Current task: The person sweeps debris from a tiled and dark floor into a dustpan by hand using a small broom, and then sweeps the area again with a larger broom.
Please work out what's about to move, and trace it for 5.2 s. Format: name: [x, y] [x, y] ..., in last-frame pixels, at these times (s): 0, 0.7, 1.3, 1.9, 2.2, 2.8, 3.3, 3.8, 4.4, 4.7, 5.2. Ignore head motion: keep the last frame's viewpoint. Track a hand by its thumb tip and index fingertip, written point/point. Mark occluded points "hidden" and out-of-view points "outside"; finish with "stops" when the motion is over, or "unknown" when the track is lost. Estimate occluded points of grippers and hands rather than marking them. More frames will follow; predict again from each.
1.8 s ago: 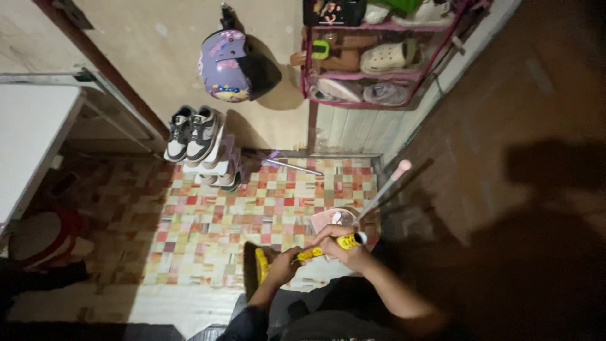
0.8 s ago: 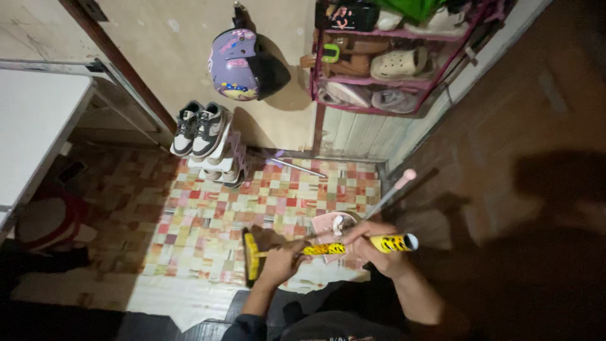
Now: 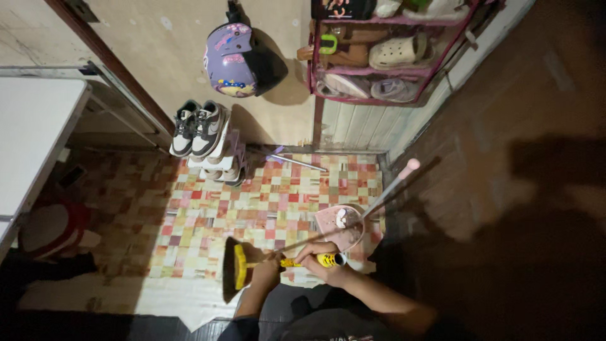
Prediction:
yellow broom with patterned handle: [286, 262] [349, 244] [298, 244] [280, 258] [307, 247] [333, 242] [258, 267] [303, 255] [353, 231] [263, 224] [246, 269]
left hand: [284, 267]/[283, 258] [345, 249]/[348, 238] [295, 250]/[292, 239] [280, 264]/[278, 250] [306, 254]/[306, 238] [332, 247]/[334, 236] [254, 274]/[252, 266] [302, 262]/[303, 246] [347, 238]/[347, 225] [274, 233]/[278, 226] [249, 275]/[252, 265]
right hand: [305, 260]/[300, 262] [366, 254]/[357, 254] [351, 234]/[346, 239] [304, 254]/[299, 256] [323, 243]/[315, 246] [355, 241]/[347, 242] [281, 257]/[279, 258] [319, 251]/[312, 250] [363, 245]/[349, 222] [375, 170]/[384, 144] [381, 186]/[384, 179]

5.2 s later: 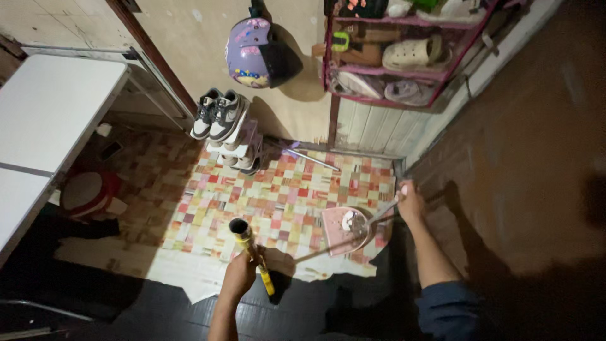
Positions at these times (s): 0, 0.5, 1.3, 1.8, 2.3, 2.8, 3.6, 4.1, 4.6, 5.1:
yellow broom with patterned handle: [254, 254] [253, 273] outside outside outside outside outside outside outside outside
pink long-handled dustpan: [347, 230] [334, 256] outside outside outside outside outside outside stops
left hand: [256, 260]/[260, 251] [257, 278]/[261, 269] outside outside outside outside outside outside outside outside
right hand: [397, 190]/[402, 182] [414, 257]/[424, 252] [404, 339]/[415, 332] outside outside outside outside outside outside outside

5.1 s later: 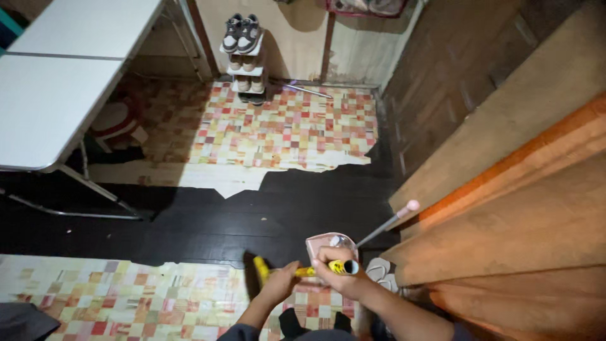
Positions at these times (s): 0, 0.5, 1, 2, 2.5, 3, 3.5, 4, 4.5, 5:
yellow broom with patterned handle: [301, 272] [344, 262] [256, 295] [350, 251] [278, 267] [277, 275] [336, 247] [310, 237] [290, 241] [288, 266]
pink long-handled dustpan: [331, 249] [331, 249] [331, 249] [331, 249] [331, 249] [331, 249] [331, 249] [331, 259] [323, 261] [323, 261]
left hand: [297, 278]/[299, 263] [338, 266]/[338, 258] [247, 300]/[251, 290] [340, 259]/[346, 246] [272, 272]/[275, 261] [276, 279]/[272, 269] [336, 253]/[333, 244] [311, 245]/[305, 230] [286, 248]/[280, 234] [281, 269]/[280, 253]
right hand: [316, 265]/[325, 273] [380, 272]/[374, 265] [296, 294]/[292, 295] [377, 258]/[359, 245] [317, 257]/[312, 256] [299, 270]/[295, 275] [352, 236]/[344, 234] [374, 197]/[372, 185] [326, 232]/[319, 234] [323, 247]/[328, 260]

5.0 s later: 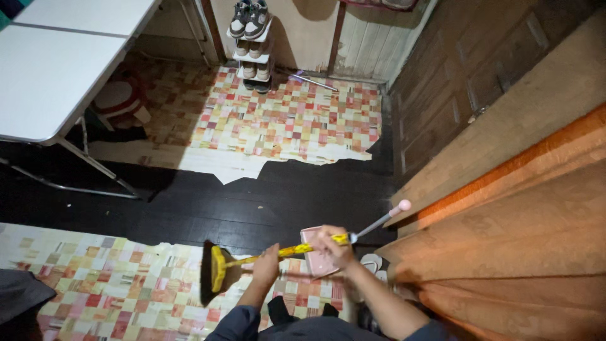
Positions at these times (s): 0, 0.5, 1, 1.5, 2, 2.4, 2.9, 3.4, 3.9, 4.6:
yellow broom with patterned handle: [285, 252] [343, 246] [278, 204] [289, 202] [302, 215] [263, 215] [265, 226] [297, 211] [259, 222] [285, 225]
left hand: [277, 256]/[278, 241] [335, 250]/[340, 239] [278, 215]/[271, 201] [294, 210]/[285, 197] [314, 218]/[317, 214] [271, 218]/[269, 214] [271, 229]/[268, 225] [314, 226]/[310, 224] [264, 222]/[260, 218] [296, 229]/[294, 227]
right hand: [321, 235]/[325, 248] [366, 250]/[376, 258] [314, 160]/[319, 172] [300, 159]/[308, 172] [282, 180]/[294, 191] [277, 191]/[287, 202] [275, 207]/[283, 219] [280, 212]/[296, 221] [291, 199]/[299, 213] [275, 222]/[288, 230]

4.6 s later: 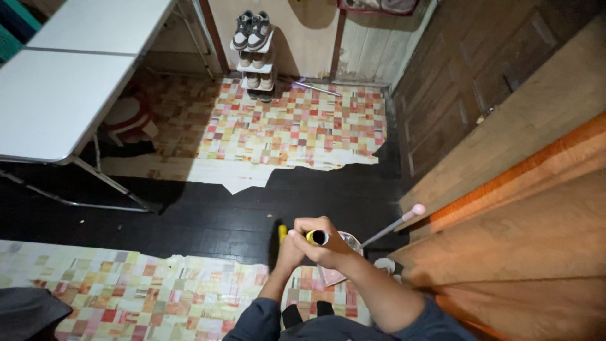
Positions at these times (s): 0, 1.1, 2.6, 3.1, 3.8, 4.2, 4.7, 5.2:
yellow broom with patterned handle: [301, 235] [260, 262] [262, 253] [285, 248] [303, 248] [258, 256] [292, 253] [322, 258]
left hand: [311, 237]/[309, 235] [263, 257]/[260, 254] [266, 251]/[261, 248] [291, 254]/[288, 246] [317, 249]/[307, 243] [267, 256]/[259, 253] [301, 257]/[299, 248] [328, 258]/[330, 249]
right hand: [293, 234]/[307, 242] [273, 261]/[279, 266] [282, 252]/[278, 254] [285, 253]/[278, 255] [322, 256]/[312, 259] [272, 256]/[267, 259] [288, 264]/[279, 267] [309, 272]/[301, 276]

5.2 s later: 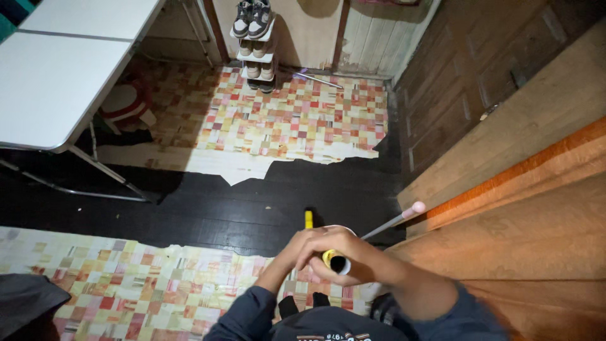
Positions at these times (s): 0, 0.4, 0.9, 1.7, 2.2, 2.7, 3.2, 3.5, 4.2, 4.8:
yellow broom with patterned handle: [324, 248] [277, 228] [280, 230] [320, 233] [273, 241] [309, 237] [330, 242] [301, 251] [303, 245] [332, 243]
left hand: [328, 248]/[331, 240] [285, 234]/[279, 225] [283, 236]/[278, 223] [322, 242]/[323, 226] [274, 249]/[272, 237] [312, 247]/[308, 235] [328, 250]/[331, 236] [299, 260]/[296, 240] [302, 252]/[300, 236] [322, 250]/[329, 237]
right hand: [313, 261]/[305, 265] [293, 222]/[288, 227] [296, 226]/[291, 229] [332, 226]/[324, 231] [294, 234]/[289, 238] [320, 238]/[312, 241] [336, 254]/[327, 258] [336, 253]/[332, 255] [316, 244]/[312, 247] [333, 256]/[324, 257]

